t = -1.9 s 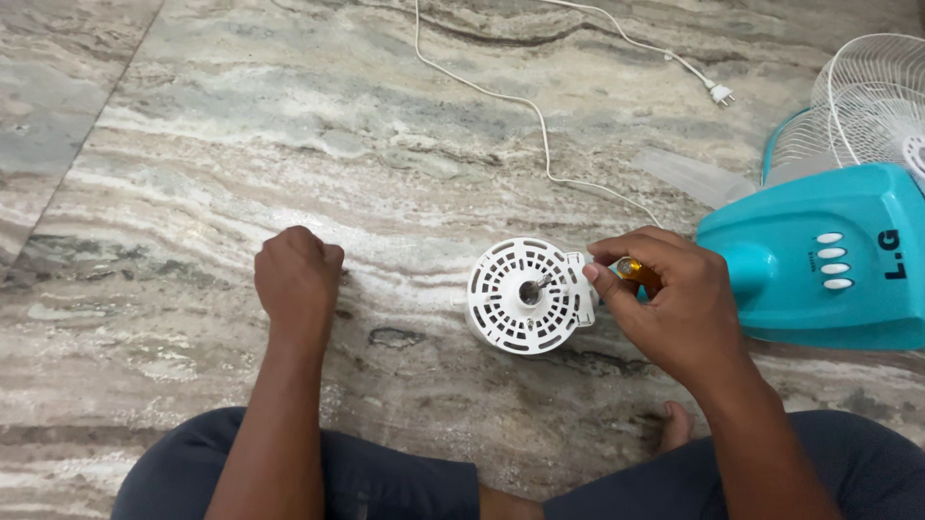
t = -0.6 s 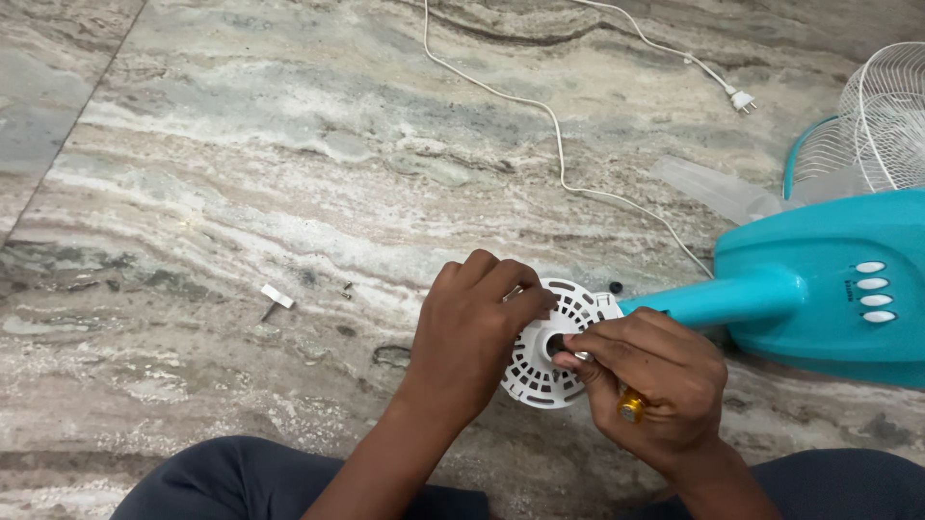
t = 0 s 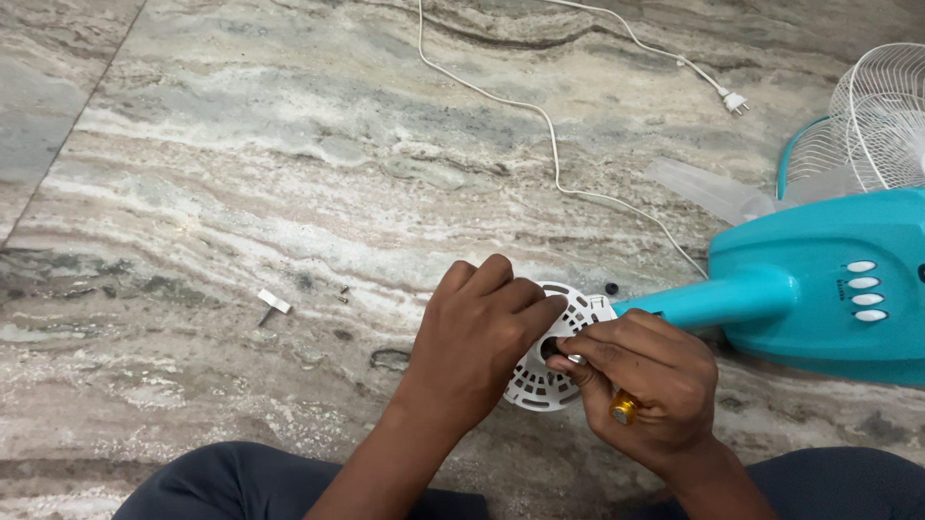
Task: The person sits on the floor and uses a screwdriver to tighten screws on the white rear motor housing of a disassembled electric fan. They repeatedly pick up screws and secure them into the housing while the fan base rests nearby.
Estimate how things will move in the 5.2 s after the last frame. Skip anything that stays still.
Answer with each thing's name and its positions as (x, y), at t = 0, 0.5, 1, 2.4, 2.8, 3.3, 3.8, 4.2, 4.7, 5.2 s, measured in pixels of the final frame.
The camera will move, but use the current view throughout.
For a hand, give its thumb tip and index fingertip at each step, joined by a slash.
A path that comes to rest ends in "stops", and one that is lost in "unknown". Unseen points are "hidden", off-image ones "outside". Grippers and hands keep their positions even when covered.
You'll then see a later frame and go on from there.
yellow-handled screwdriver: (622, 406) (622, 405) (624, 407) (625, 395) (628, 373) (665, 294) (641, 290) (649, 295) (628, 314) (636, 331)
small metal screw: hidden hidden hidden hidden hidden (538, 313) hidden hidden hidden (568, 345)
left hand: (535, 328)/(557, 302) (537, 325)/(563, 294) (549, 328)/(537, 310) (543, 338)/(545, 305) (521, 362)/(528, 298) (539, 323)/(527, 283) (536, 325)/(533, 307) (567, 363)/(553, 327) (567, 379)/(572, 372) (561, 396)/(577, 387)
right hand: (554, 353)/(562, 345) (558, 356)/(561, 342) (556, 355)/(563, 346) (560, 368)/(566, 355) (560, 395)/(557, 337) (682, 292)/(691, 259) (624, 300)/(614, 279) (649, 296)/(672, 270) (632, 312)/(644, 288) (643, 324)/(653, 304)

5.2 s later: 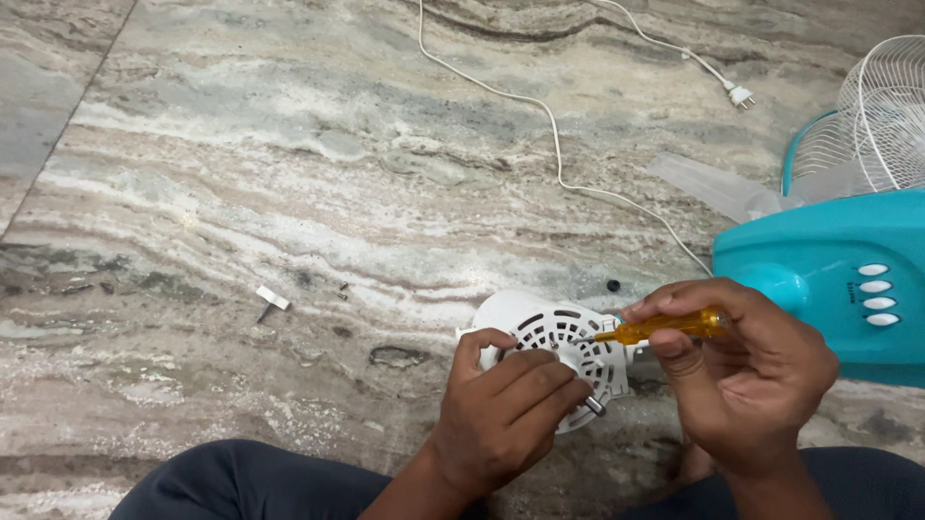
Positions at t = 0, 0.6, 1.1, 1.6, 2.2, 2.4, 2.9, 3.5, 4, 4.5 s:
yellow-handled screwdriver: (646, 329) (620, 358) (604, 352) (602, 354) (603, 355) (600, 354) (608, 352) (596, 347) stops
left hand: (566, 395)/(584, 385) (580, 402)/(586, 386) (582, 406)/(591, 389) stops
right hand: (654, 322)/(663, 302) (570, 363)/(565, 343) (563, 362)/(568, 342) (563, 360)/(566, 341) (563, 362)/(568, 345) (564, 360)/(564, 343) (586, 366)/(574, 346) (587, 364)/(564, 331) (589, 360)/(568, 337) (587, 362)/(568, 337)

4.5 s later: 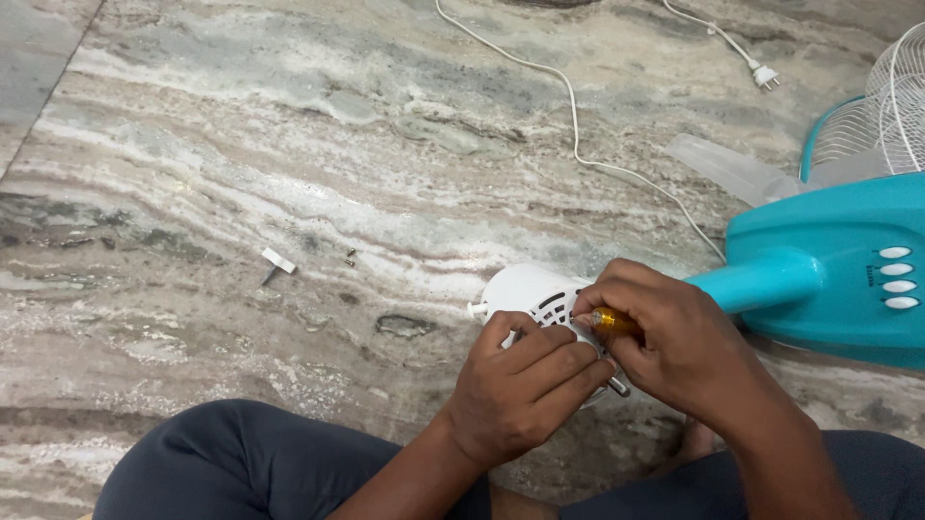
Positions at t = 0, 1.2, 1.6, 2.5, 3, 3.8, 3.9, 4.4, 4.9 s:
yellow-handled screwdriver: (611, 321) (625, 323) (618, 321) (675, 292) (656, 338) (648, 338) (646, 336) (644, 348) (638, 346)
right hand: (600, 336)/(583, 310) (597, 340)/(589, 313) (588, 335)/(581, 305) (672, 302)/(667, 265) (686, 352)/(671, 339) (707, 368)/(663, 350) (709, 370)/(662, 352) (713, 386)/(656, 364) (634, 365)/(639, 336)

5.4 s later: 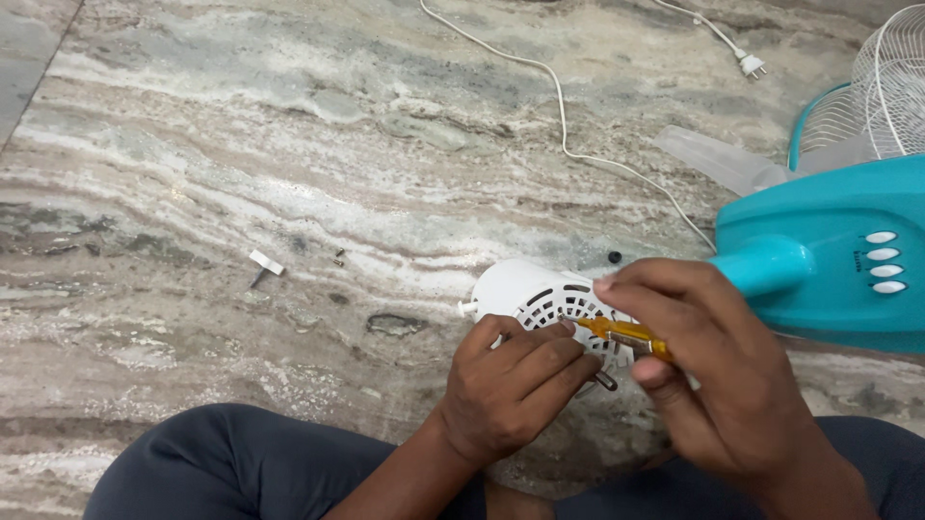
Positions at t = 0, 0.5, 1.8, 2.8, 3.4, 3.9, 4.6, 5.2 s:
yellow-handled screwdriver: (619, 332) (618, 341) (610, 338) (630, 330) (627, 334) (664, 315) (640, 315) (620, 310)
teal fan body with white motor housing: (552, 321) (554, 321) (555, 323) (562, 326) (573, 332) (579, 337) (576, 322) (582, 324)
small metal screw: (562, 318) (564, 318) (565, 318) hidden hidden hidden hidden (591, 319)
left hand: (584, 374)/(591, 358) (590, 372)/(589, 357) (590, 372)/(598, 358) (584, 366)/(597, 352) (589, 353)/(588, 345) (594, 350)/(599, 342) (600, 356)/(580, 299) (604, 373)/(531, 269)
right hand: (624, 357)/(613, 293) (595, 372)/(616, 291) (649, 342)/(619, 307) (638, 334)/(657, 293) (654, 335)/(628, 302) (616, 304)/(655, 266) (647, 319)/(626, 296) (685, 330)/(642, 315)

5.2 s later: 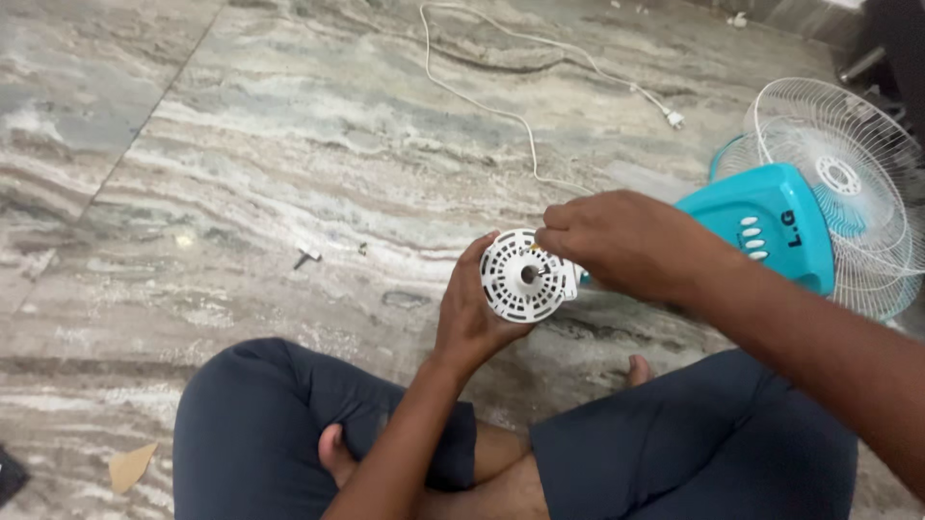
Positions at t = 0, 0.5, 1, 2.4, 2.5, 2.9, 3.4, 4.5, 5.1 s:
yellow-handled screwdriver: (539, 244) (549, 237) (541, 245) hidden hidden (543, 241) (543, 243) (551, 228) (552, 227)
right hand: (579, 255)/(552, 246) (553, 231)/(577, 235) (571, 248)/(566, 245) (555, 244)/(572, 228) (556, 235)/(575, 223) (564, 261)/(561, 245) (579, 253)/(581, 240) (563, 241)/(565, 234) (559, 239)/(552, 227)

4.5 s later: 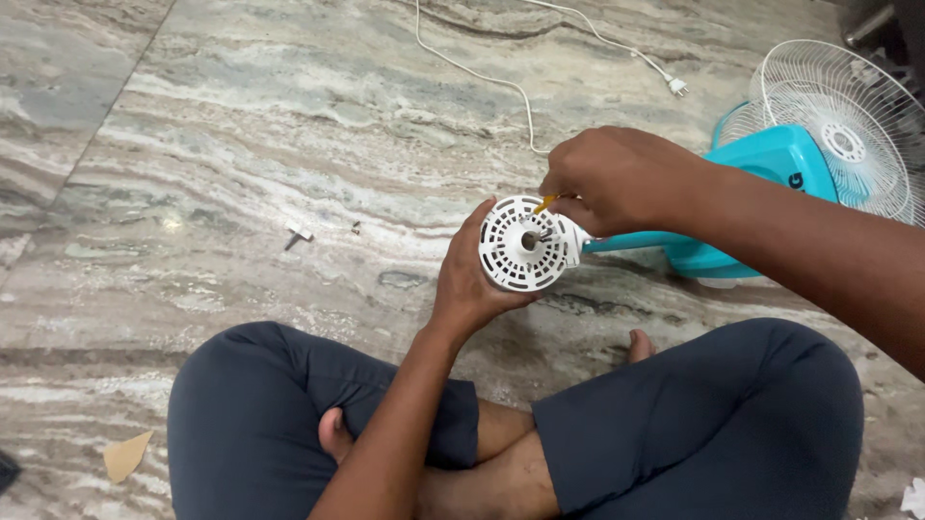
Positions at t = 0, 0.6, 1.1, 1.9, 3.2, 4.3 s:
yellow-handled screwdriver: (548, 202) (549, 201) (548, 209) hidden (595, 172) (570, 125)
left hand: (544, 294)/(489, 200) (543, 299)/(487, 203) (545, 298)/(490, 202) (543, 296)/(488, 202) (535, 302)/(487, 209) (518, 304)/(475, 213)
right hand: (561, 214)/(563, 208) (557, 213)/(550, 201) (559, 224)/(546, 210) (564, 203)/(544, 206) (581, 182)/(580, 170) (557, 134)/(561, 128)

